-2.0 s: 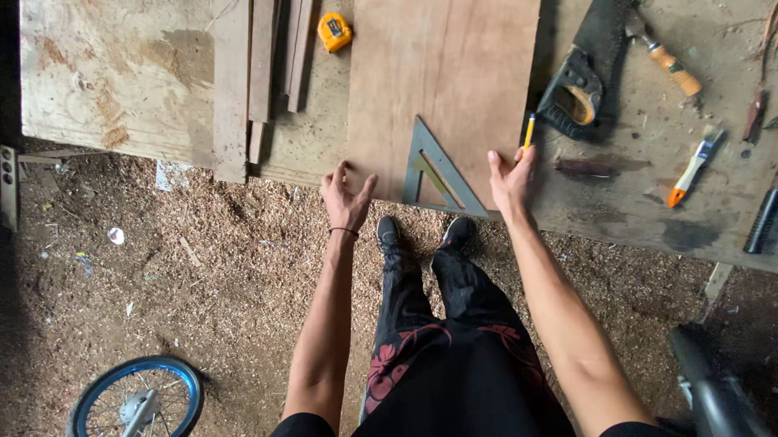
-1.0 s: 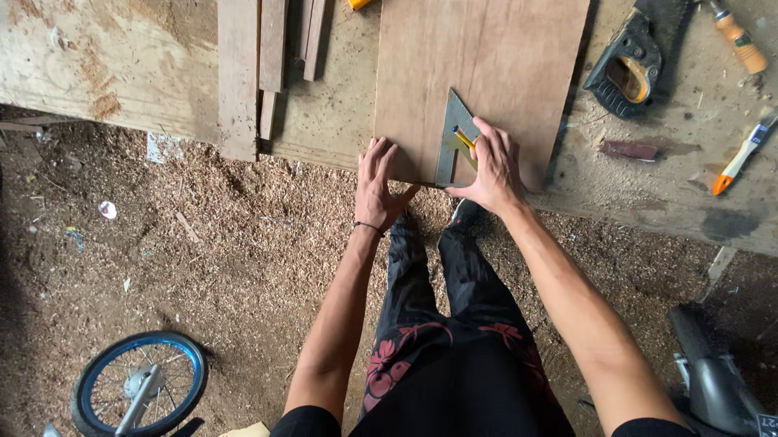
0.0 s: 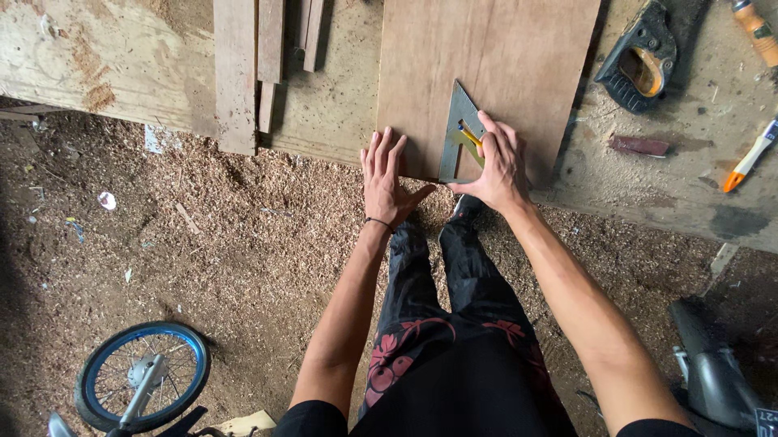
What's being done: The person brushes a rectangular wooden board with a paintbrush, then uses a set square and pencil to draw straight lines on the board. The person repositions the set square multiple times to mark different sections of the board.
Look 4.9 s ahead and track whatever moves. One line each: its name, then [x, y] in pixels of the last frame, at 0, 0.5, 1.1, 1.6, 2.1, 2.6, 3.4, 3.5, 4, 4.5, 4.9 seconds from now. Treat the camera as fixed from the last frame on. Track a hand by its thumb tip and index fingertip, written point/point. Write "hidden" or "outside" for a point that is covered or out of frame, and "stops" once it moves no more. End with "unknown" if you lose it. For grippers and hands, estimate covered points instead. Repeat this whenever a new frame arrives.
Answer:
grey metal triangular set square: [463, 138] [462, 143] [467, 144] [470, 136] [493, 138] [493, 111] [500, 131] [500, 128] [503, 123] [499, 120] [500, 116]
yellow pencil: [473, 137] [471, 141] [478, 131] [497, 92] [461, 115] [457, 125] [469, 63] [471, 60] [478, 39] [474, 30] [482, 4]
left hand: [434, 188]/[403, 136] [436, 187]/[403, 136] [456, 221]/[463, 196] [494, 196]/[498, 160] [522, 188]/[504, 150] [525, 180]/[515, 150] [531, 180]/[512, 138] [532, 180]/[513, 137] [533, 179]/[515, 138] [531, 175]/[514, 137] [523, 167]/[513, 128]
right hand: [452, 185]/[480, 155] [453, 186]/[481, 157] [456, 172]/[489, 114] [484, 129]/[495, 107] [459, 128]/[457, 129] [454, 132]/[457, 131] [462, 72]/[470, 72] [466, 69]/[473, 69] [471, 46]/[479, 50] [470, 36]/[478, 38] [476, 11]/[484, 12]

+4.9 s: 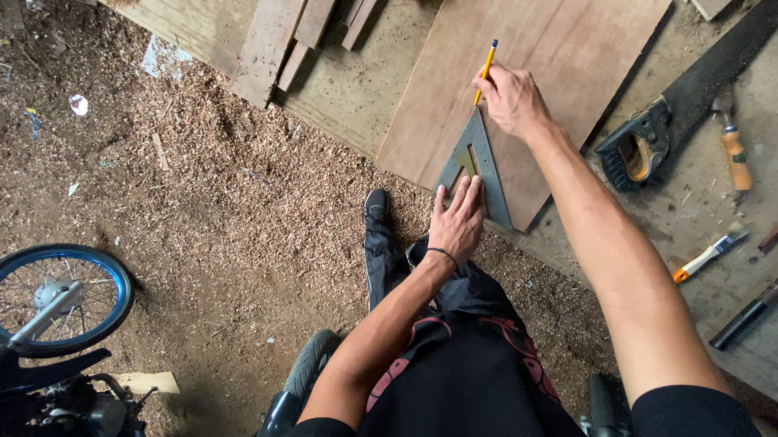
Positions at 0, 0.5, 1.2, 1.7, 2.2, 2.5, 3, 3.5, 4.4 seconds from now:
grey metal triangular set square: [473, 169] [476, 172] [462, 174] [471, 164] [461, 165] [449, 163] [468, 178] [467, 176] [499, 152]
yellow pencil: [485, 73] [472, 101] [456, 137] [432, 183] [420, 188] [455, 142] [492, 181] [501, 174] [544, 145]
left hand: [477, 219]/[480, 183] [474, 214]/[475, 177] [493, 234]/[476, 184] [483, 214]/[478, 182] [460, 204]/[462, 169] [474, 231]/[465, 184] [443, 211]/[448, 174] [441, 206]/[443, 199] [402, 167]/[402, 159]
right hand: [479, 77]/[485, 79] [469, 109]/[473, 110] [453, 142]/[455, 141] [428, 188]/[441, 192] [417, 191]/[423, 190] [449, 145]/[448, 150] [468, 218]/[496, 192] [473, 221]/[500, 190] [523, 188]/[546, 159]

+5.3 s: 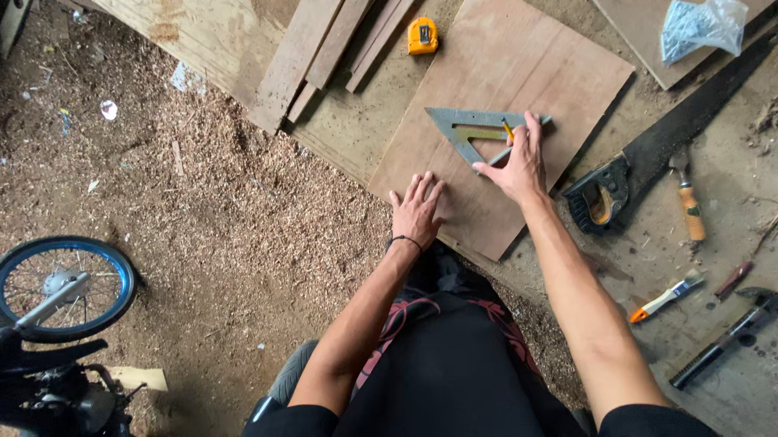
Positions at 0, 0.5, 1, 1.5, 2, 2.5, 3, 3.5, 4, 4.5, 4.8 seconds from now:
grey metal triangular set square: [481, 134] [484, 128] [492, 141] [491, 141] [471, 141] [466, 146] [459, 154] [459, 142] [453, 135] [453, 131] [442, 132]
yellow pencil: [509, 131] [538, 109] [550, 105] [548, 96] [483, 88] [481, 89] [521, 128] [501, 157] [502, 151] [525, 145] [514, 134]
left hand: [440, 223]/[441, 181] [384, 194]/[372, 170] [397, 191]/[391, 178] [409, 190]/[405, 179] [419, 141]/[405, 106] [412, 132]/[410, 113] [403, 131]/[408, 127] [406, 127]/[404, 125] [397, 132]/[398, 122] [396, 150]/[397, 140] [392, 163]/[394, 141]
right hand: [477, 169]/[513, 136] [505, 137]/[539, 124] [515, 132]/[539, 124] [507, 121]/[535, 109] [470, 123]/[482, 110] [457, 133]/[478, 110] [487, 153]/[512, 146] [468, 175]/[498, 168] [472, 163]/[498, 162] [494, 151]/[512, 151] [489, 148]/[508, 141]

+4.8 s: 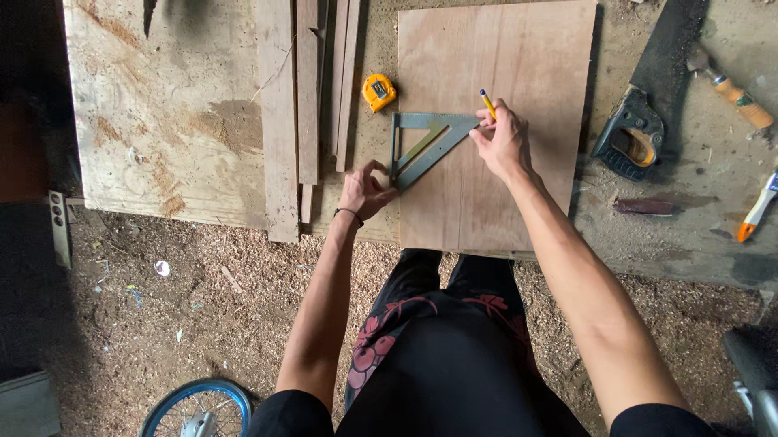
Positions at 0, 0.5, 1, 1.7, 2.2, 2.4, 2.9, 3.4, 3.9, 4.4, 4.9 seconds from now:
grey metal triangular set square: [422, 141] [427, 146] [429, 147] [426, 153] [416, 154] [416, 154] [446, 118] [445, 178] [456, 123] stops
yellow pencil: [490, 106] [493, 99] [498, 109] [494, 125] [487, 140] [488, 139] [483, 145] [521, 132] [523, 122] [512, 122] [507, 123]
left hand: [393, 193]/[384, 173] [400, 175]/[393, 146] [404, 181]/[394, 148] [400, 185]/[392, 153] [376, 179]/[381, 153] [382, 176]/[381, 158] [425, 165]/[416, 145] [403, 144]/[410, 134] [404, 136]/[404, 127] [396, 152]/[400, 137] [393, 160]/[395, 146]
right hand: [473, 131]/[487, 115] [479, 126]/[493, 112] [481, 137]/[497, 120] [479, 155]/[485, 124] [470, 164]/[483, 150] [469, 161]/[480, 149] [448, 174]/[474, 161] [492, 166]/[513, 150] [484, 147]/[510, 134] [478, 147]/[500, 138] [470, 152]/[498, 140]

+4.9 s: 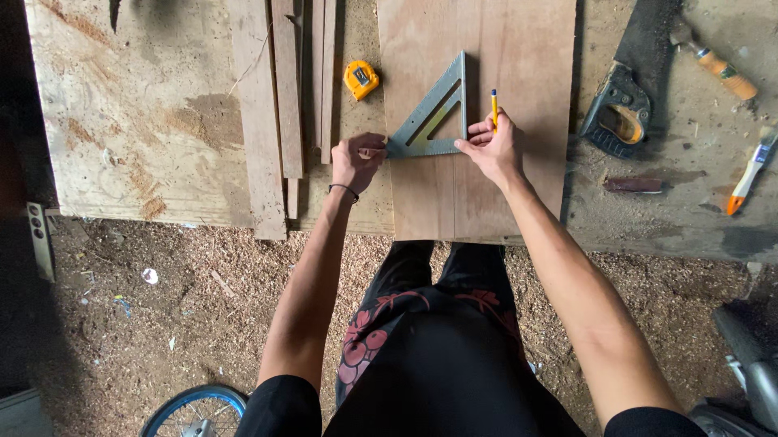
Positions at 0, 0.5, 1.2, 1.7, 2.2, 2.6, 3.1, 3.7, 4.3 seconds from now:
grey metal triangular set square: [439, 118] [434, 127] [417, 163] [409, 173] stops
yellow pencil: [495, 109] [505, 107] [454, 105] [473, 153] stops
left hand: [381, 154]/[382, 140] [392, 160]/[380, 140] [394, 160]/[391, 158] [385, 179]/[375, 157] [383, 180]/[377, 159] [385, 179]/[379, 158] [417, 205]/[374, 157] stops
right hand: [458, 141]/[487, 127] [468, 128]/[492, 121] [442, 150]/[457, 125] [450, 170]/[463, 148] stops

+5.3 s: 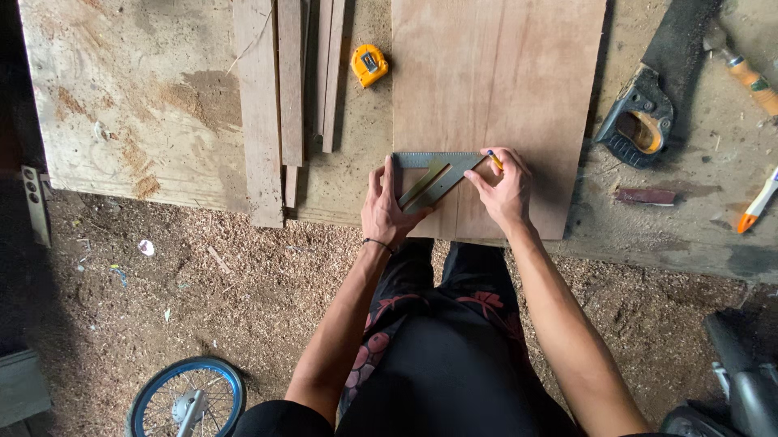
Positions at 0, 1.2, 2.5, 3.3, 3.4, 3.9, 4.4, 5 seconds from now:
yellow pencil: [496, 160] [419, 124] [416, 130] [402, 118] [399, 118] [399, 116] [403, 117] [405, 115]
left hand: [431, 212]/[385, 154] [454, 216]/[452, 172] [452, 216]/[450, 172] [424, 202]/[440, 160] [419, 201]/[439, 160] [421, 205]/[441, 156] [417, 195]/[440, 157] [422, 204]/[439, 162]
right hand: [467, 173]/[484, 153] [412, 124]/[410, 128] [407, 130]/[408, 133] [392, 127]/[395, 122] stops

